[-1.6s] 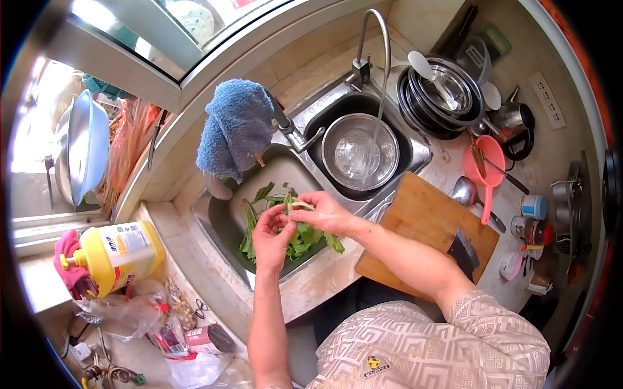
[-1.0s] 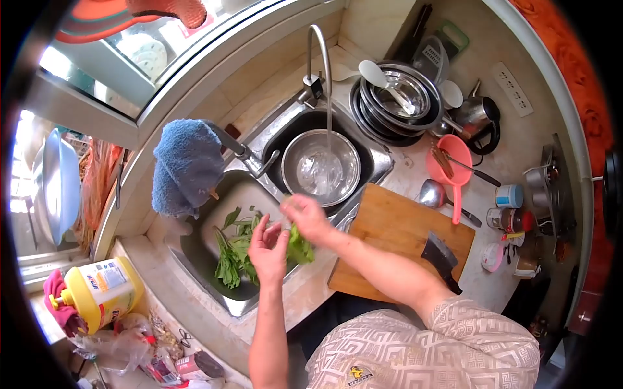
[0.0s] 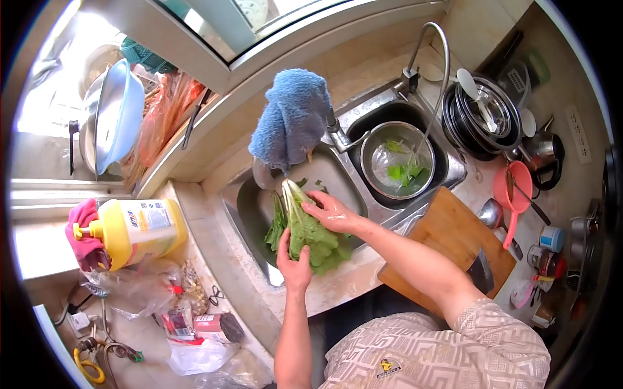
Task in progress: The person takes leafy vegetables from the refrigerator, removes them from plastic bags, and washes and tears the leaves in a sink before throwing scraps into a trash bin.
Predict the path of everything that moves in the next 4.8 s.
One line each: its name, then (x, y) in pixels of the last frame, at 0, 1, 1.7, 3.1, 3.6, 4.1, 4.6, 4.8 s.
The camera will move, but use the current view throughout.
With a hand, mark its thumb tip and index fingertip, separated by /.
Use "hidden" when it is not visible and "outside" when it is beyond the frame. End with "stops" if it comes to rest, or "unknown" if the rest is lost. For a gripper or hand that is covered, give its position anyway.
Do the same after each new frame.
large bunch of leafy greens: (310, 229) (284, 248) (281, 252) (305, 247) (306, 235) (306, 244) (319, 236) (324, 230)
left hand: (303, 247)/(286, 230) (255, 226)/(261, 216) (241, 229)/(252, 207) (287, 240)/(285, 231) (276, 212)/(278, 213) (292, 227)/(289, 221) (288, 230)/(284, 225) (287, 228)/(284, 222)
right hand: (304, 205)/(303, 197) (294, 236)/(289, 225) (291, 218)/(288, 206) (309, 233)/(314, 225) (292, 225)/(301, 220) (296, 229)/(300, 225) (314, 231)/(322, 228) (317, 220)/(326, 221)

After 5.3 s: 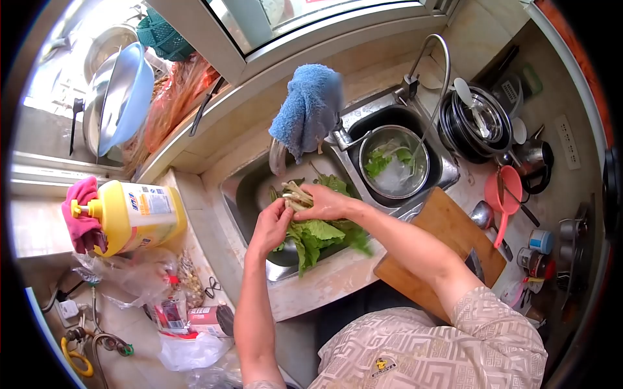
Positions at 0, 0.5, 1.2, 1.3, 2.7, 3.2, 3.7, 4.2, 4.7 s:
large bunch of leafy greens: (316, 226) (322, 226) (385, 195) (385, 180) (390, 170) stops
leafy green stalk bunch: hidden hidden hidden hidden (321, 215) (313, 219) (316, 220) (320, 216) (328, 231)
left hand: (291, 208)/(293, 207) (292, 207)/(293, 211) (337, 193)/(336, 185) (317, 202)/(317, 196) (303, 212)/(298, 211) (300, 218)/(299, 204) (276, 218)/(275, 217) (287, 214)/(285, 211) (308, 231)/(305, 229)
right hand: (296, 214)/(299, 207) (298, 218)/(294, 209) (382, 159)/(372, 159) (393, 148)/(402, 152) (306, 207)/(316, 209) (296, 213)/(292, 204) (312, 213)/(309, 211) (308, 198)/(307, 205) (311, 224)/(317, 227)

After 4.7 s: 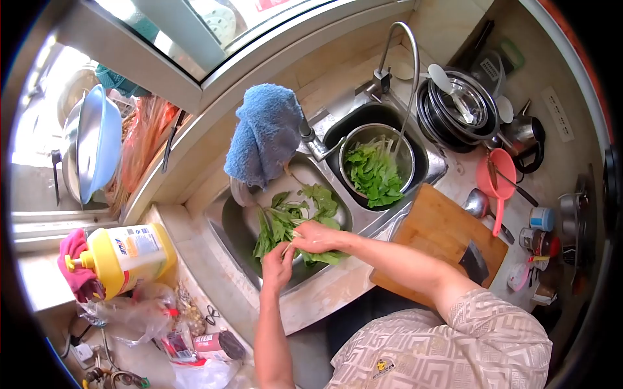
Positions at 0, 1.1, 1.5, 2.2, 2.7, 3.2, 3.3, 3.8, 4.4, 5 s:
leafy green stalk bunch: (313, 249) (379, 170) (374, 164) stops
leafy green stalk bunch: hidden hidden (301, 229) (298, 232) (294, 235) (299, 234) (296, 236) (302, 239) (312, 246) (331, 230)
left hand: (294, 249)/(292, 247) (324, 239)/(313, 225) (278, 214)/(269, 216) (305, 226)/(298, 222) (277, 235)/(275, 240) (271, 238)/(273, 241) (276, 238)/(277, 233) (286, 236)/(288, 235) (298, 248)/(297, 250) (299, 223)/(314, 210)
right hand: (295, 243)/(303, 244) (370, 150)/(395, 144) (367, 182)/(371, 164) (294, 217)/(296, 214) (295, 217)/(299, 215) (290, 222)/(293, 223) (284, 225)/(290, 224) (279, 223)/(283, 226) (296, 231)/(299, 236) (320, 207)/(322, 204)

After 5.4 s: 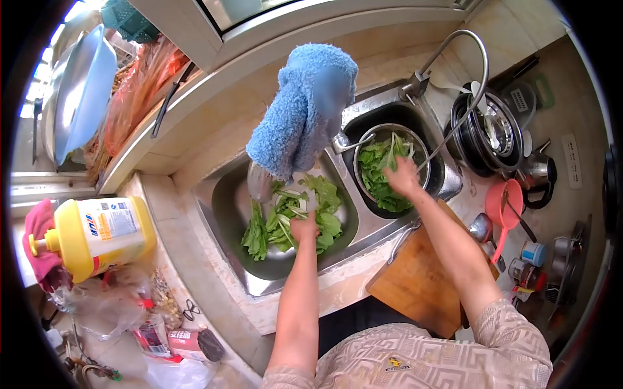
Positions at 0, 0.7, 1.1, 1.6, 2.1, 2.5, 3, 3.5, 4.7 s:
leafy green stalk bunch: (316, 222) (313, 236) (297, 244) (290, 223) (296, 247) (325, 221) (335, 213) (387, 171) (390, 174)
leafy green stalk bunch: (255, 235) (255, 235) (255, 235) hidden hidden hidden hidden (256, 221) (283, 240)
left hand: (310, 213)/(303, 218) (299, 222)/(295, 219) (288, 226)/(279, 219) (256, 223)/(253, 219) (273, 220)/(277, 222) (272, 211)/(275, 213) (285, 192)/(288, 186) (265, 222)/(251, 222) (267, 227)/(271, 226)
right hand: (384, 170)/(395, 159) (308, 205)/(308, 202) (281, 218)/(290, 216) (296, 202)/(296, 197) (277, 212)/(278, 213) (315, 198)/(309, 205) (354, 189)/(344, 187) (377, 184)/(381, 169) (288, 210)/(290, 202)

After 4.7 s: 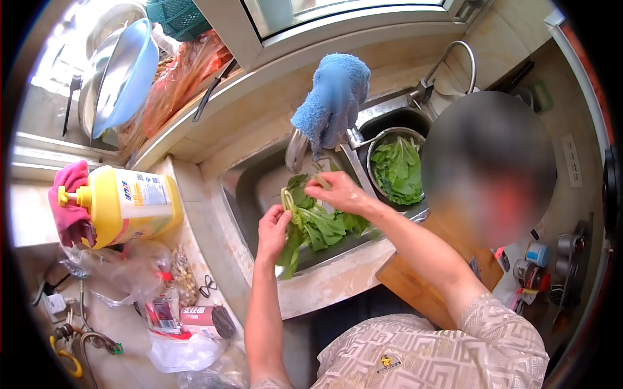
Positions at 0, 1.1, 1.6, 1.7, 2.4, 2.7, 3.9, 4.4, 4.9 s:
leafy green stalk bunch: (302, 222) (327, 230) (320, 230) (326, 225) (309, 231) (312, 233) (330, 223) (355, 199) (351, 214)
left hand: (289, 209)/(292, 209) (302, 211)/(305, 202) (304, 218)/(304, 210) (298, 222)/(296, 215) (292, 215)/(296, 213) (296, 219)/(300, 220) (287, 186)/(301, 178) (323, 190)/(327, 195) (339, 203)/(338, 209)
right hand: (309, 191)/(311, 186) (310, 209)/(315, 220) (310, 207)/(317, 219) (314, 212)/(321, 221) (301, 212)/(313, 208) (303, 217)/(297, 208) (324, 183)/(319, 196) (348, 169)/(341, 181) (336, 188)/(334, 201)

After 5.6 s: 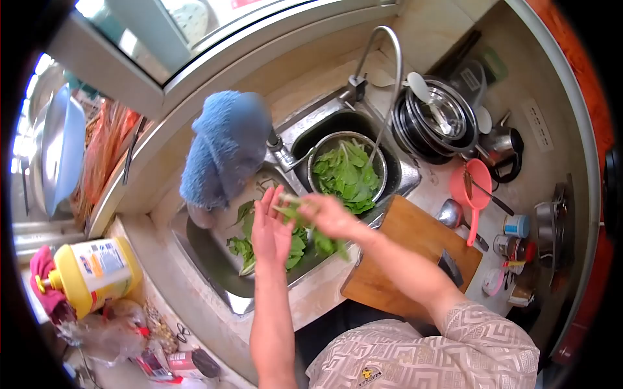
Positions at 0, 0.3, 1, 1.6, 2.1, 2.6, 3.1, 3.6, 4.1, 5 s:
leafy green stalk bunch: (313, 226) (344, 173) (342, 179) stops
leafy green stalk bunch: hidden (276, 250) (276, 250) (273, 251) (262, 260) (240, 270) (241, 261) (262, 255) (245, 254) (247, 257)
loose green leaf: hidden hidden hidden hidden (330, 165) (284, 211) hidden hidden hidden hidden
left hand: (255, 202)/(271, 189) (239, 242)/(240, 239) (277, 242)/(264, 238) (261, 247)/(252, 253) (250, 256)/(244, 246) (239, 273)/(230, 254) (233, 258)/(231, 258) (246, 238)/(245, 232) (242, 252)/(234, 248) (234, 259)/(232, 265)
right hand: (300, 209)/(298, 205) (348, 152)/(360, 145) (345, 156)/(351, 166) (359, 160)/(357, 162) (330, 169)/(331, 167) (293, 194)/(292, 188) (257, 252)/(252, 243) (241, 235)/(237, 232) (257, 241)/(259, 235) (264, 242)/(275, 236)

